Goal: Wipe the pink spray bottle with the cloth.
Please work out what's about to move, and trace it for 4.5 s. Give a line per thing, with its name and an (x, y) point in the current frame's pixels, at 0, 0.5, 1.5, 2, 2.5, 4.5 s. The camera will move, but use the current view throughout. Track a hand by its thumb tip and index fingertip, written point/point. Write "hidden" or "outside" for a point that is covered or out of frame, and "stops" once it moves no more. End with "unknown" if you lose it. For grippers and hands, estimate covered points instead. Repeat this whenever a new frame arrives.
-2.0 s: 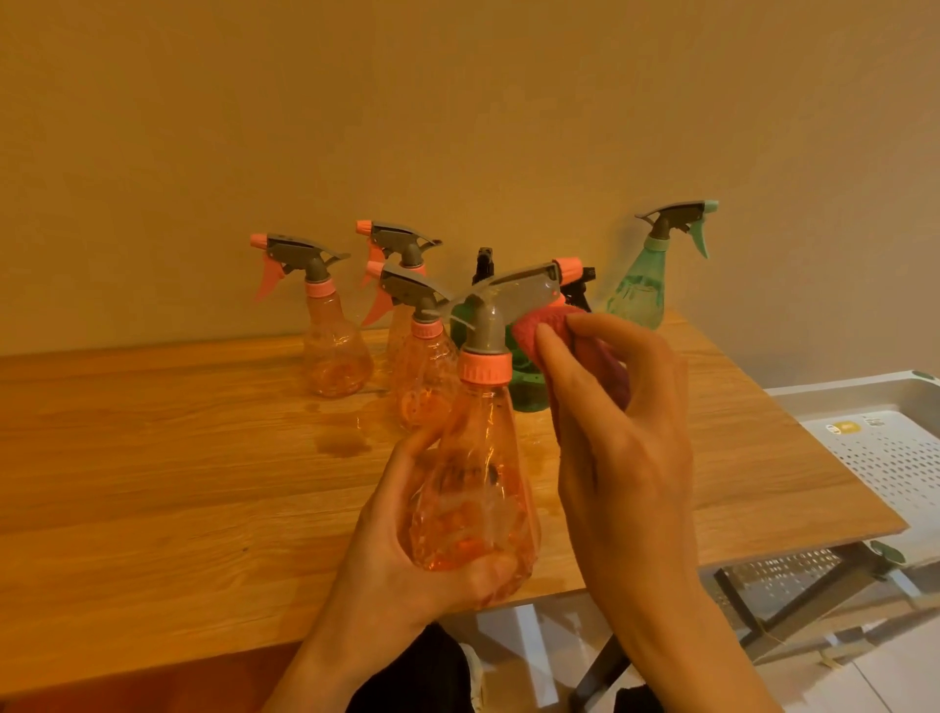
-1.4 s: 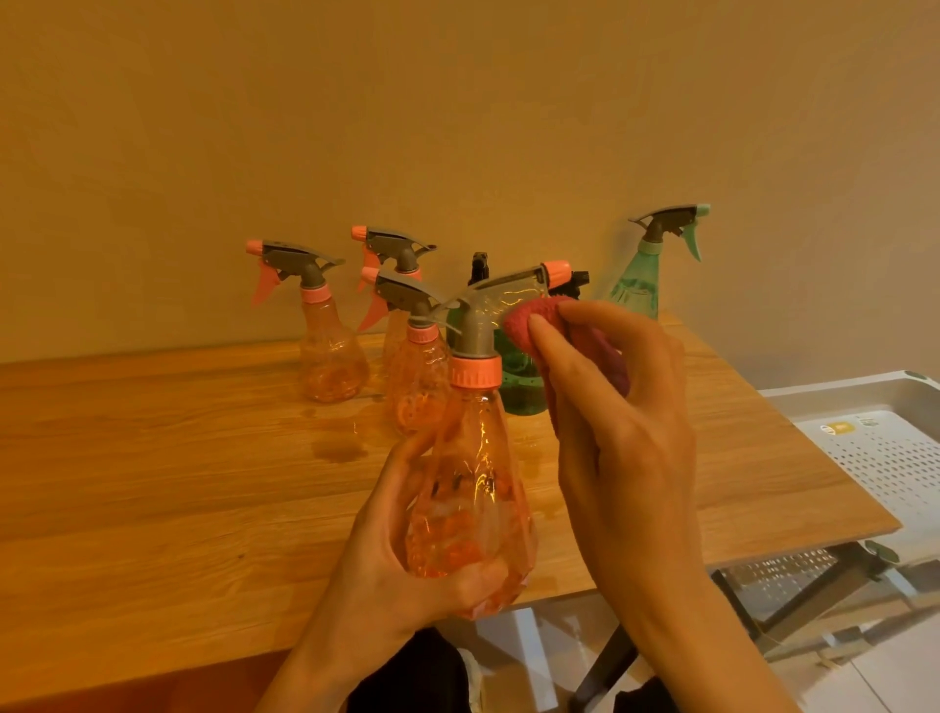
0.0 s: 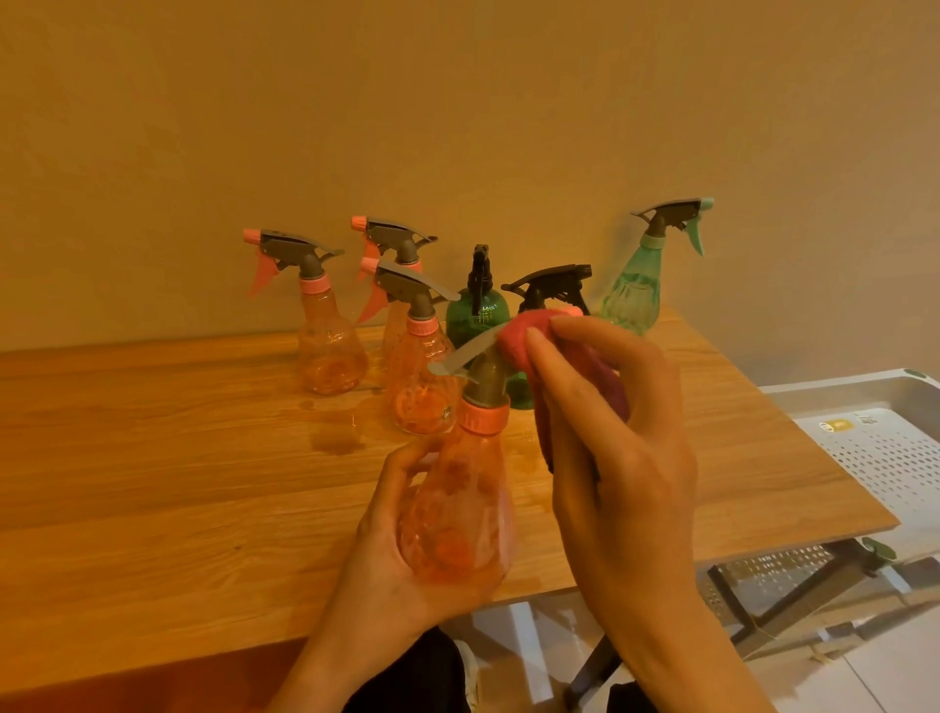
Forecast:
pink spray bottle: (466, 488) (438, 483) (435, 493) (454, 485) (461, 472) (502, 450)
red cloth with black trim: (555, 353) (581, 429) (555, 401) (574, 390) (543, 401) (552, 427)
left hand: (520, 601)/(464, 439) (475, 558)/(433, 451) (472, 557)/(429, 455) (471, 549)/(441, 443) (477, 540)/(450, 433) (495, 489)/(483, 435)
right hand: (548, 383)/(547, 316) (584, 398)/(568, 338) (576, 443)/(562, 367) (592, 431)/(579, 360) (574, 453)/(552, 381) (559, 416)/(544, 376)

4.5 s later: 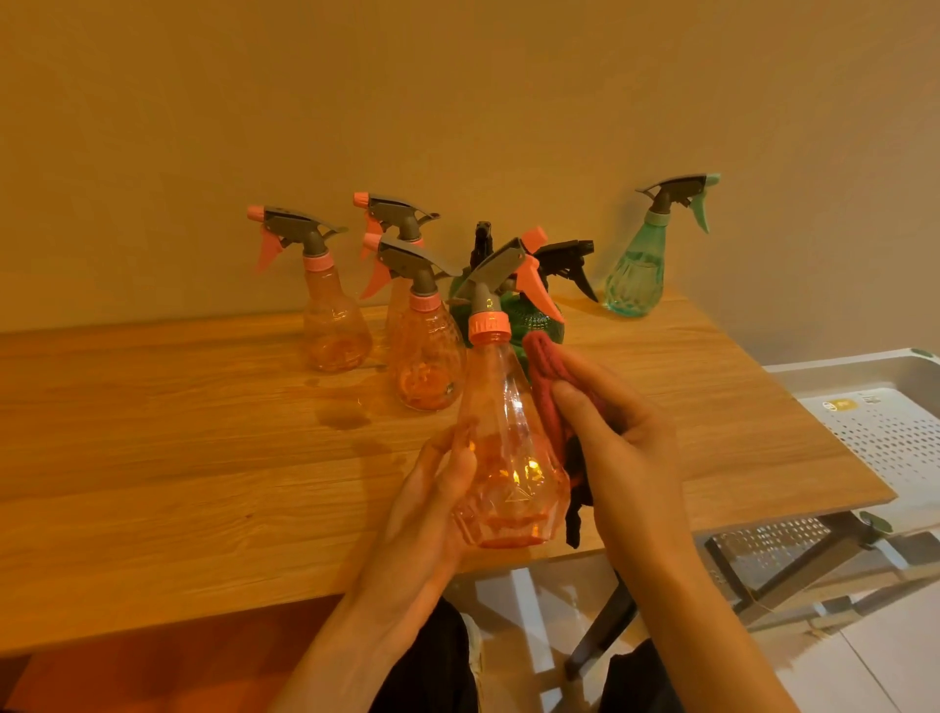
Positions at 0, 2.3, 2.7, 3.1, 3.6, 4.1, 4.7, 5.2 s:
pink spray bottle: (502, 419) (496, 449) (490, 452) (481, 448) (472, 453) (478, 461) stops
red cloth with black trim: (551, 397) (528, 321) (509, 349) (497, 330) (482, 363) (511, 338) (506, 316) (495, 306)
left hand: (494, 453)/(484, 407) (512, 502)/(486, 386) (514, 483)/(486, 373) (505, 512)/(470, 385) (510, 508)/(459, 384) (510, 525)/(464, 395) (504, 527)/(481, 397) (524, 531)/(484, 394)
right hand: (558, 386)/(543, 347) (529, 353)/(528, 292) (510, 373)/(505, 316) (482, 347)/(486, 326) (483, 426)/(477, 346) (528, 360)/(527, 311) (521, 338)/(519, 285) (511, 335)/(500, 283)

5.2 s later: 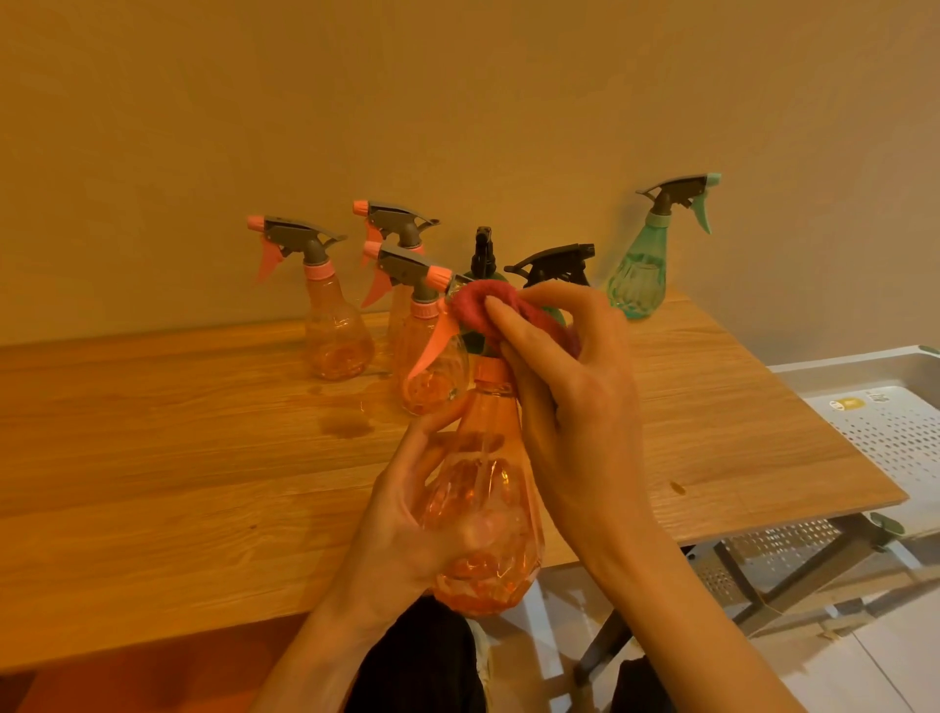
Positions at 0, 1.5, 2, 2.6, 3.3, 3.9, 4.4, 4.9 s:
red cloth with black trim: (496, 313) (514, 325) (539, 334) (492, 329) (467, 380) (526, 299) (518, 304) (572, 372)
left hand: (530, 541)/(487, 401) (506, 537)/(474, 407) (510, 535)/(477, 404) (531, 531)/(488, 405) (531, 521)/(487, 409) (521, 536)/(485, 410) (522, 538)/(486, 413) (505, 516)/(466, 392)
right hand: (513, 342)/(501, 290) (526, 349)/(513, 303) (546, 347)/(540, 296) (501, 361)/(496, 305) (477, 403)/(464, 357) (542, 327)/(532, 272) (533, 316)/(513, 265) (580, 340)/(566, 302)

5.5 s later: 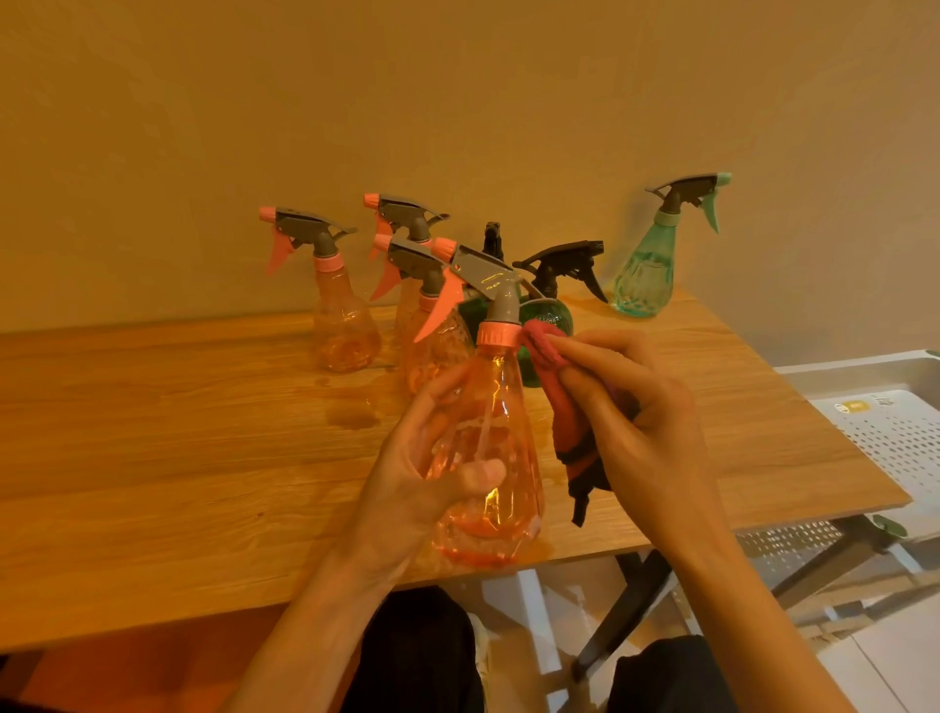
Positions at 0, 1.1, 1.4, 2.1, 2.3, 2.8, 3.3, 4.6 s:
pink spray bottle: (491, 426) (479, 390) (470, 385) (483, 357) (477, 352) (473, 342) (493, 335) (498, 333)
red cloth with black trim: (566, 404) (542, 442) (544, 485) (542, 461) (558, 443) (546, 429) (579, 430) (560, 430)
left hand: (523, 481)/(482, 365) (506, 438)/(465, 332) (493, 430)/(457, 333) (528, 418)/(476, 352) (526, 412)/(474, 349) (523, 414)/(463, 344) (532, 389)/(483, 327) (535, 392)/(486, 321)
right hand: (566, 368)/(545, 331) (550, 446)/(523, 393) (554, 482)/(535, 421) (545, 455)/(550, 400) (570, 414)/(565, 362) (557, 404)/(553, 356) (593, 407)/(603, 356) (569, 409)/(563, 365)

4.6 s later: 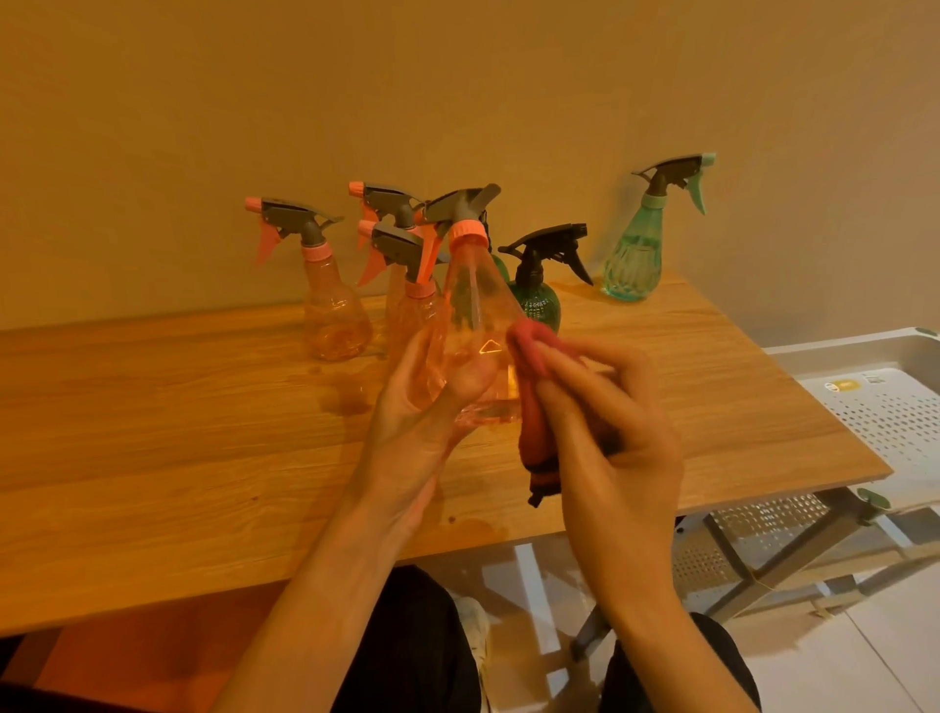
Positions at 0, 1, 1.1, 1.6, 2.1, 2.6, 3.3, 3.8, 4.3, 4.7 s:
pink spray bottle: (476, 312) (476, 297) (477, 299) (472, 296) (474, 295) (477, 299) (469, 274) (481, 264) (463, 267) (456, 254)
red cloth with black trim: (536, 404) (517, 393) (519, 386) (513, 398) (541, 388) (544, 385) (538, 397) (551, 386) (535, 356) (523, 367)
left hand: (508, 365)/(467, 303) (500, 352)/(457, 295) (500, 352)/(458, 297) (494, 360)/(444, 298) (483, 339)/(448, 289) (517, 369)/(457, 296) (504, 338)/(451, 279) (482, 331)/(474, 276) (504, 334)/(476, 280) (493, 316)/(461, 265)
right hand: (545, 383)/(538, 340) (518, 414)/(524, 361) (524, 398)/(527, 350) (518, 401)/(513, 356) (551, 376)/(552, 330) (553, 355)/(551, 309) (542, 377)/(542, 333) (566, 358)/(576, 305) (542, 333)/(546, 281) (530, 344)/(535, 296)

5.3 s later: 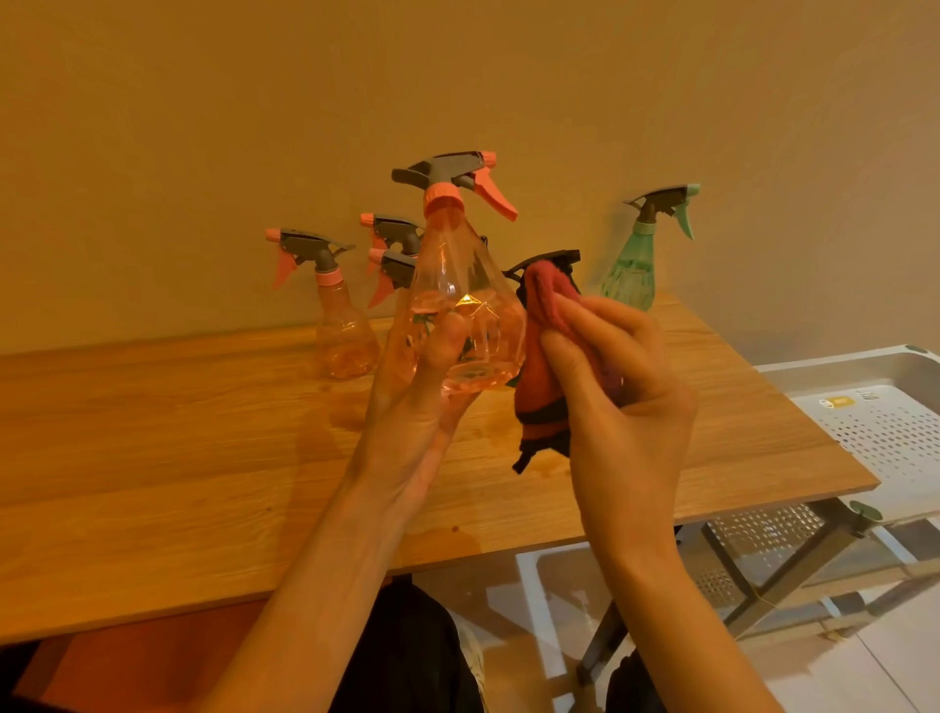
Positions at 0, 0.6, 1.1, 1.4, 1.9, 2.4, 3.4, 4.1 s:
pink spray bottle: (457, 279) (464, 290) (458, 288) (456, 277) (461, 291) (470, 302) (479, 297) (485, 305)
red cloth with black trim: (543, 360) (518, 394) (527, 389) (515, 416) (532, 411) (549, 404) (544, 334) (546, 361)
left hand: (478, 325)/(462, 273) (487, 340)/(472, 299) (485, 328)/(464, 286) (477, 321)/(468, 278) (478, 308)/(463, 287) (486, 327)/(478, 293) (459, 282)/(497, 274) (461, 292)/(497, 277)
right hand: (551, 337)/(557, 292) (524, 381)/(521, 341) (537, 368)/(536, 328) (526, 393)/(521, 357) (544, 387)/(547, 350) (564, 375)/(563, 332) (548, 342)/(562, 293) (542, 376)/(548, 330)

